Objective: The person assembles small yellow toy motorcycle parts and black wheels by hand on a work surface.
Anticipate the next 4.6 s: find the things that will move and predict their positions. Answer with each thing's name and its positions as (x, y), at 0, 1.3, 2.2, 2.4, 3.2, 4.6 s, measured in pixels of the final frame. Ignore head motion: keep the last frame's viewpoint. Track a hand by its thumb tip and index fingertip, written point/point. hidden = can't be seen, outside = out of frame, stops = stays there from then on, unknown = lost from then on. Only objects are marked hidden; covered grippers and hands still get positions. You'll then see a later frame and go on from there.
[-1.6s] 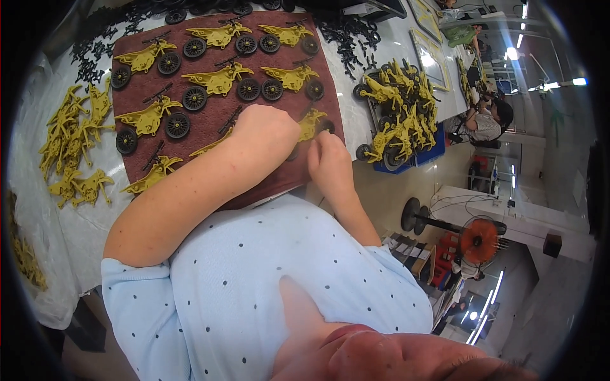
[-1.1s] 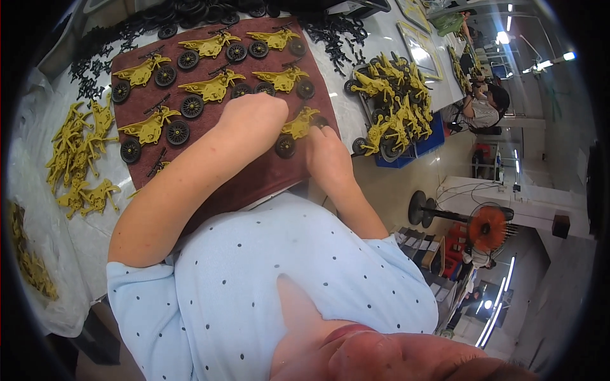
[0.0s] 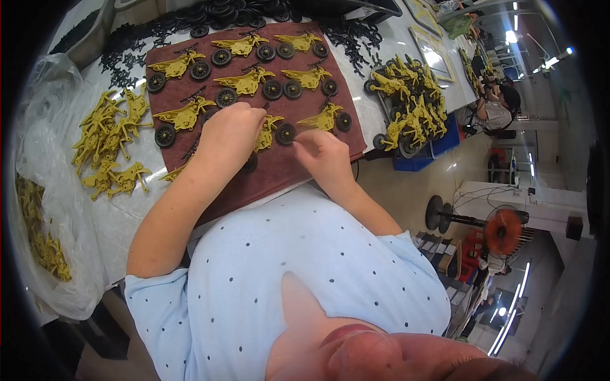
yellow toy motorcycle with black wheels: (177, 172) (177, 172) (177, 172) (177, 172) hidden (196, 167)
left hand: (259, 123)/(255, 121) (249, 136)/(247, 131) (267, 120)/(249, 121) (251, 83)/(249, 129) (205, 147)/(218, 152) (189, 167)/(179, 163)
right hand: (297, 145)/(299, 138) (280, 143)/(285, 144) (287, 141)/(292, 135) (275, 132)/(278, 113) (222, 154)/(214, 140) (219, 181)/(224, 181)

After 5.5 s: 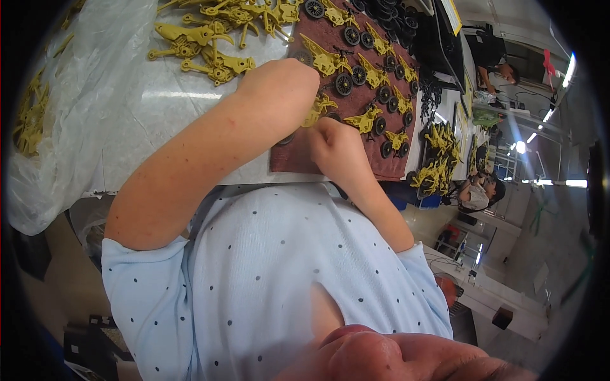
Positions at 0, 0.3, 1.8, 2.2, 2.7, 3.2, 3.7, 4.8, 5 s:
yellow toy motorcycle with black wheels: (325, 62) (325, 62) (324, 62) (321, 62) (328, 65) (338, 69) (328, 61) stops
yellow toy motorcycle with black wheels: (316, 110) (319, 109) (310, 122) stops
left hand: (295, 102)/(289, 98) (300, 102)/(294, 98) (298, 48)/(298, 49) (309, 53)/(293, 54) (332, 24)/(333, 65) (317, 40)/(311, 51) (296, 57)/(286, 50) (299, 62)/(302, 54) (299, 62)/(299, 55)
right hand: (312, 134)/(318, 141) (317, 137)/(323, 135) (350, 69)/(348, 63) (341, 58)/(338, 52) (324, 73)/(325, 52) (354, 62)/(346, 56) (348, 77)/(343, 67) (328, 83)/(331, 84) (327, 83)/(327, 82)

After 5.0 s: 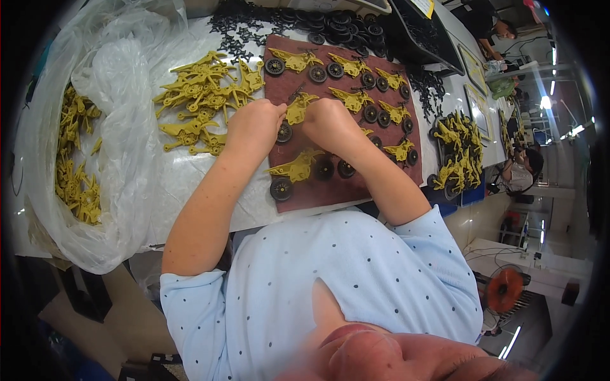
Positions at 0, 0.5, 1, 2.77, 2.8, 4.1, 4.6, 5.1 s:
left hand: (281, 116)/(280, 109) (276, 115)/(275, 112) (309, 90)/(313, 104) (339, 96)/(328, 96) stops
right hand: (309, 125)/(311, 124) (305, 127)/(311, 125) (364, 132)/(348, 127) (369, 113)/(366, 107) (368, 112)/(365, 106) (358, 114)/(359, 112) (359, 114)/(363, 118) (382, 101)/(382, 102)

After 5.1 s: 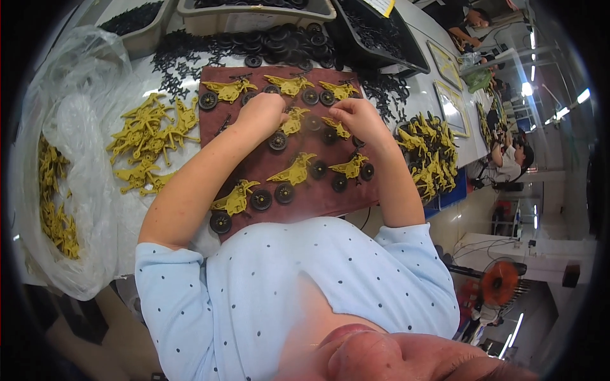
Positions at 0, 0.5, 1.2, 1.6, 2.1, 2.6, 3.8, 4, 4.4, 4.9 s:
left hand: (285, 118)/(276, 116) (311, 100)/(294, 112) (349, 104)/(347, 128) (331, 125)/(325, 118) (333, 121)/(325, 118) (332, 122)/(327, 118) (334, 123)/(335, 116) (335, 124)/(327, 119) (362, 76)/(359, 108) (360, 85)/(359, 114)
right hand: (328, 116)/(330, 117) (331, 115)/(328, 101) (355, 129)/(351, 124) (358, 135)/(359, 132) (348, 140)/(349, 139) (346, 142)/(349, 142) (348, 144)/(350, 141) (354, 141)/(355, 141) (354, 112)/(352, 97) (362, 107)/(357, 107)

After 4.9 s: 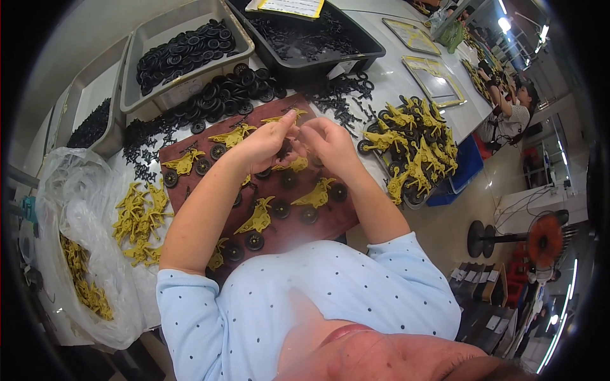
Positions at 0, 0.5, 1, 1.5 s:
left hand: (292, 110)/(305, 138) (289, 115)/(286, 119) (275, 118)/(270, 114) (272, 115)/(274, 113)
right hand: (304, 131)/(303, 132) (314, 123)/(314, 116) (310, 124)/(311, 119) (303, 126)/(304, 124)

